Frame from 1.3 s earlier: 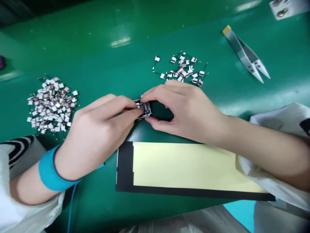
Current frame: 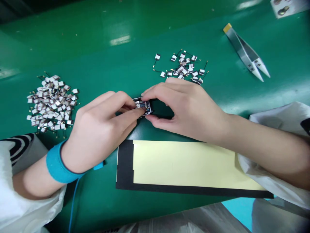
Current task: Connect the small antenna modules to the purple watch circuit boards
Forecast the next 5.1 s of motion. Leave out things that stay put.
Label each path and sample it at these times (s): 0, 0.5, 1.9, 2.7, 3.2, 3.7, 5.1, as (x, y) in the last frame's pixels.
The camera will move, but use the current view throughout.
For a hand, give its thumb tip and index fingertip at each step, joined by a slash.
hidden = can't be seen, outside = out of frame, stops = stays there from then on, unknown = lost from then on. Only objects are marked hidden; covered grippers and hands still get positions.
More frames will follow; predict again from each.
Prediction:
left hand: (141, 114)/(144, 112) (140, 115)/(142, 113) (135, 113)/(137, 117) (135, 114)/(134, 119) (135, 114)/(133, 120) (135, 114)/(134, 118) (136, 115)/(138, 116)
right hand: (150, 112)/(144, 104) (167, 86)/(155, 91) (161, 131)/(161, 138) (148, 112)/(146, 116) (147, 111)/(140, 112) (149, 110)/(149, 114) (151, 102)/(152, 107)

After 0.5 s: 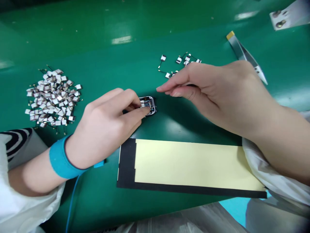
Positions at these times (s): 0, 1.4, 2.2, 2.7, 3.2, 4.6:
left hand: (146, 113)/(147, 112) (140, 112)/(141, 115) (140, 112)/(138, 117) (140, 112)/(137, 118) (140, 112)/(138, 116) (141, 113)/(142, 115)
right hand: (175, 86)/(162, 90) (167, 129)/(165, 137) (155, 111)/(152, 115) (153, 109)/(148, 110) (156, 109)/(156, 112) (158, 101)/(159, 106)

